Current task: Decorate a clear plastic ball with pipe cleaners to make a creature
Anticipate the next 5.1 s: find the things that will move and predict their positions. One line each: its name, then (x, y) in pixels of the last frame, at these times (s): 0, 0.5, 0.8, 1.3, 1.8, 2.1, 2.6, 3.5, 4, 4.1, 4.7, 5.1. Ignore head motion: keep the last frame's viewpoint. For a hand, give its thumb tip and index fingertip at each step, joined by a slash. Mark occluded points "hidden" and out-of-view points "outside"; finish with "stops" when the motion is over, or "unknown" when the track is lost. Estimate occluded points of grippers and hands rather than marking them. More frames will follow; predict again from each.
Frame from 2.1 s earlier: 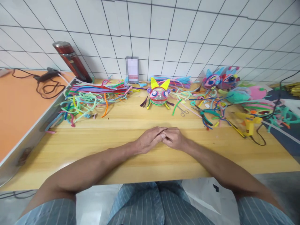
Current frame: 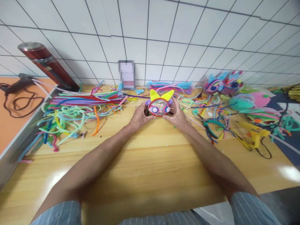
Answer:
green pipe cleaner: (179, 121) (179, 121) (179, 121) (179, 121) (179, 121) (179, 121) (179, 121) (166, 135) (171, 124) (167, 116) (171, 134) (170, 137)
pale pink pipe cleaner: (195, 122) (195, 122) (195, 122) (195, 122) (190, 127) (187, 130) (180, 136) (195, 132) stops
left hand: (156, 117)/(151, 105) (156, 118)/(149, 104) (157, 120)/(150, 103) (149, 106)/(139, 91) (151, 124)/(148, 114) (159, 142)/(160, 137) (159, 145)/(162, 144) (161, 143)/(162, 136) (157, 126)/(157, 128) (156, 125)/(156, 126) (162, 138)/(163, 140) (161, 142)/(154, 146)
right hand: (160, 116)/(169, 96) (161, 115)/(170, 96) (178, 102)/(179, 93) (194, 109)/(192, 110) (193, 115)/(191, 115) (208, 110)/(202, 111) (183, 122)/(179, 124) (173, 129)/(173, 133) (186, 120)/(183, 123) (191, 118)/(189, 118) (180, 127)/(177, 129) (181, 132)/(179, 133)

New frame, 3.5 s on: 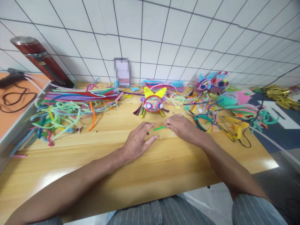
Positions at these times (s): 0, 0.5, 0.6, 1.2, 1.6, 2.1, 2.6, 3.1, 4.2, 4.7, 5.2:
green pipe cleaner: (160, 128) (164, 117) (160, 110) (164, 126) (165, 128) (165, 130) (165, 133) (170, 129) (167, 133) (168, 133) (164, 131)
dark blue pipe cleaner: hidden hidden hidden hidden hidden hidden hidden hidden (227, 89) (248, 79) (157, 139)
left hand: (155, 135)/(156, 128) (151, 119)/(152, 122) (150, 118)/(150, 120) (156, 131)/(157, 133) (155, 134)/(149, 138) (152, 135)/(148, 140) (154, 136)/(151, 141) (154, 136)/(153, 141) (155, 138)/(157, 138) (155, 138)/(156, 140) (157, 137)/(148, 142)
right hand: (166, 123)/(166, 127) (178, 115)/(176, 117) (183, 112)/(181, 113) (173, 120)/(170, 122) (174, 125)/(172, 127) (171, 128)/(170, 129) (170, 129)/(168, 131) (182, 124)/(180, 119) (219, 94)/(219, 97) (230, 86)/(234, 86) (162, 138)/(162, 142)

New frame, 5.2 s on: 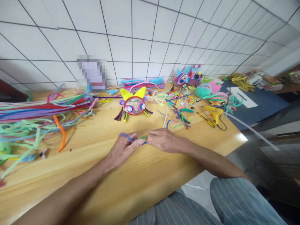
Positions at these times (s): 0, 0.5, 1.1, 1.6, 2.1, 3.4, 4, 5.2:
dark blue pipe cleaner: (143, 142) (143, 131) (138, 129) (143, 134) (144, 135) (141, 130) (145, 128) (143, 131)
left hand: (143, 141)/(134, 148) (138, 130)/(130, 145) (136, 128)/(129, 143) (139, 132)/(132, 146) (142, 134)/(135, 147) (132, 125)/(136, 135) (133, 124)/(135, 135) (139, 132)/(140, 137)
right hand: (148, 140)/(150, 144) (163, 125)/(163, 127) (190, 105)/(187, 103) (160, 130)/(161, 135) (179, 112)/(179, 111) (146, 131)/(152, 138) (144, 132)/(142, 129) (144, 132)/(144, 137)

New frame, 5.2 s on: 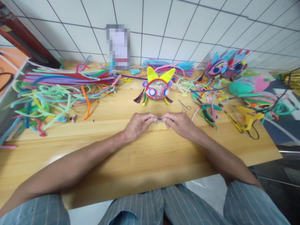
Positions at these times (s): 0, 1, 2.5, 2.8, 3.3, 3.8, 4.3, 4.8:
dark blue pipe cleaner: (162, 119) (167, 116) (175, 118) (176, 116) (177, 115) (178, 116) (174, 105) (180, 78)
left hand: (158, 118)/(157, 124) (154, 120)/(153, 125) (157, 121)/(158, 127) (159, 122)/(157, 124) (158, 122)/(156, 126) (157, 121)/(154, 129) (153, 107)/(152, 117) (156, 101)/(145, 82)
right hand: (163, 119)/(161, 124) (172, 116)/(170, 118) (167, 118)/(167, 121) (169, 116)/(169, 120) (168, 116)/(168, 118) (165, 118)/(164, 120) (163, 105)/(163, 106) (171, 80)/(170, 81)

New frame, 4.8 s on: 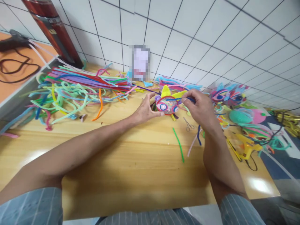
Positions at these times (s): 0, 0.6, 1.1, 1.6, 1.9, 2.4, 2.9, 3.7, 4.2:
dark blue pipe cleaner: (190, 99) (186, 103) (183, 101) (182, 101) (182, 101) (181, 102) (198, 101) (181, 124) (181, 124)
left hand: (164, 115)/(156, 96) (170, 115)/(163, 97) (170, 118)/(165, 98) (162, 105)/(165, 98) (162, 105)/(165, 98) (163, 104)/(165, 98) (164, 108)/(163, 99) (164, 115)/(159, 100) (165, 117)/(161, 100)
right hand: (183, 100)/(181, 101) (179, 102)/(177, 103) (178, 102)/(175, 103) (177, 103)/(174, 103) (177, 102)/(174, 103) (176, 102)/(173, 104) (188, 97)/(188, 101) (235, 148)/(235, 151) (242, 139)/(246, 148)

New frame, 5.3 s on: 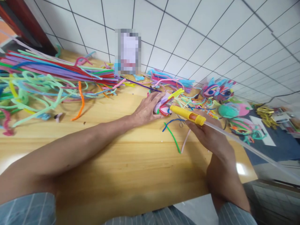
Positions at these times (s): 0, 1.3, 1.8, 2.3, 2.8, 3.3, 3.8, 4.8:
yellow hot glue gun: (188, 116) (184, 118) (184, 118) (185, 118) (184, 118) (186, 118) (184, 118) (197, 116)
right hand: (187, 120)/(184, 120) (186, 122)/(182, 119) (184, 122)/(182, 119) (185, 121)/(183, 120) (184, 122)/(181, 119) (186, 121)/(183, 119) (184, 122)/(182, 119) (193, 120)/(192, 118)

